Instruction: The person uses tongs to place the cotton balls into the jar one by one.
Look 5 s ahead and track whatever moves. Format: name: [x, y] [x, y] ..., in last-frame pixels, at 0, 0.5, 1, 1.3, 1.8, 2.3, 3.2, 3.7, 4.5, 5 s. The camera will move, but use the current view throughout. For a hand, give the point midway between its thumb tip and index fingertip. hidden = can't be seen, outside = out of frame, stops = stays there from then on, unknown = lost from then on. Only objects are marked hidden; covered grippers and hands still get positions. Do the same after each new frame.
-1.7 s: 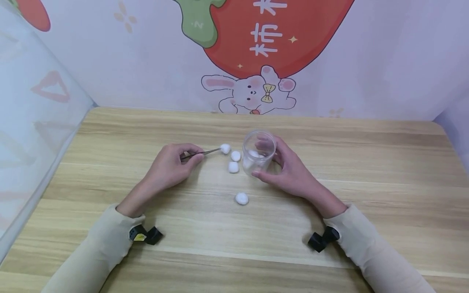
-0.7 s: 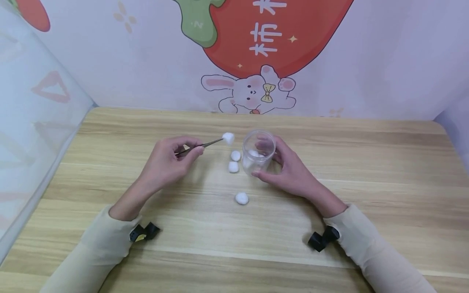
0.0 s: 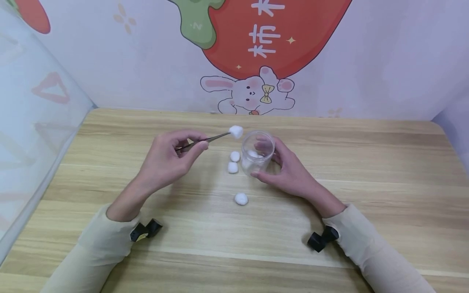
metal tweezers: [204, 141] [209, 142] [212, 146] [213, 147] [215, 148] [217, 148] [207, 152] [205, 166] [210, 173] [211, 172]
white cotton ball: [236, 131] [242, 134] [245, 138] [245, 139] [246, 138] [248, 139] [255, 170] stops
left hand: [207, 146] [212, 147] [216, 151] [217, 152] [219, 151] [221, 151] [212, 155] [210, 170] [215, 177] [213, 176]

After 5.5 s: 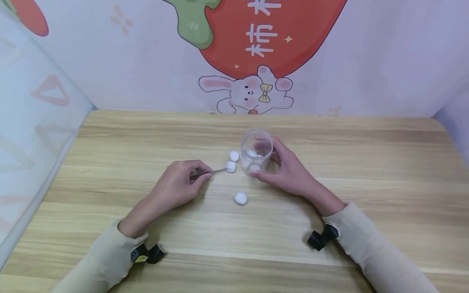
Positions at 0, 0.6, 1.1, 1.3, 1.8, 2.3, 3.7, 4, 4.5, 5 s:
metal tweezers: [209, 173] [205, 168] [203, 162] [203, 158] [212, 147] [215, 147] [214, 148] [210, 151] [205, 154] [207, 155]
white cotton ball: [231, 167] [229, 160] [229, 152] [230, 147] [242, 134] [245, 136] [247, 163] stops
left hand: [211, 177] [208, 173] [205, 167] [206, 162] [216, 150] [219, 151] [220, 151] [214, 154] [211, 156] [210, 158]

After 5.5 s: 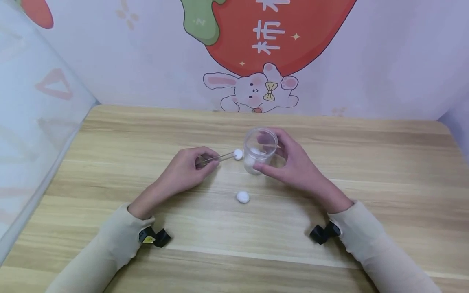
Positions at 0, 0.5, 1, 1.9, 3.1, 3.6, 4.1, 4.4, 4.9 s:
metal tweezers: [216, 159] [219, 158] [218, 158] [213, 155] [206, 144] [213, 143] [219, 145] stops
white cotton ball: [238, 154] [238, 155] [239, 155] [235, 151] [232, 136] [242, 135] [247, 138] [248, 139] hidden
left hand: [218, 163] [222, 161] [221, 162] [216, 159] [209, 148] [217, 146] [223, 149] stops

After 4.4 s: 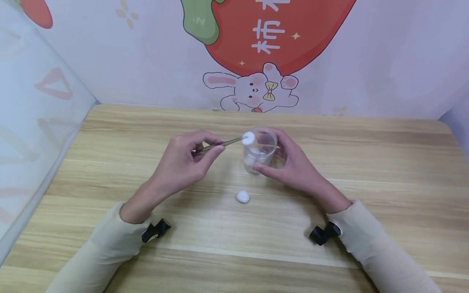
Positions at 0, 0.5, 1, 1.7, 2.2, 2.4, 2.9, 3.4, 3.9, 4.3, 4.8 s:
metal tweezers: [221, 145] [222, 144] [215, 154] [210, 188] [219, 195] [219, 195] [220, 195] [218, 193] [210, 182] [208, 175] [211, 162]
white cotton ball: [243, 196] [243, 196] [243, 196] [243, 196] [243, 196] [243, 196] [243, 196] [242, 195] [238, 180] [238, 173] [240, 158]
left hand: [223, 149] [226, 149] [218, 159] [213, 192] [222, 199] [222, 199] [222, 199] [220, 198] [213, 187] [211, 180] [214, 167]

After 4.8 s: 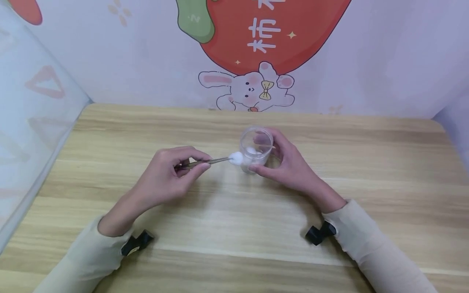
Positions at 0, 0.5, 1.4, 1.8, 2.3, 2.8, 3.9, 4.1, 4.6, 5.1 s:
metal tweezers: [206, 162] [208, 150] [214, 143] [215, 143] [217, 145] [218, 144] [211, 156] [212, 157] [206, 164] [207, 164]
white cotton ball: [236, 158] [239, 144] [243, 137] [245, 138] [246, 139] hidden hidden hidden hidden hidden
left hand: [209, 167] [211, 155] [217, 147] [219, 148] [221, 148] [221, 148] [215, 150] [214, 151] [209, 156] [210, 155]

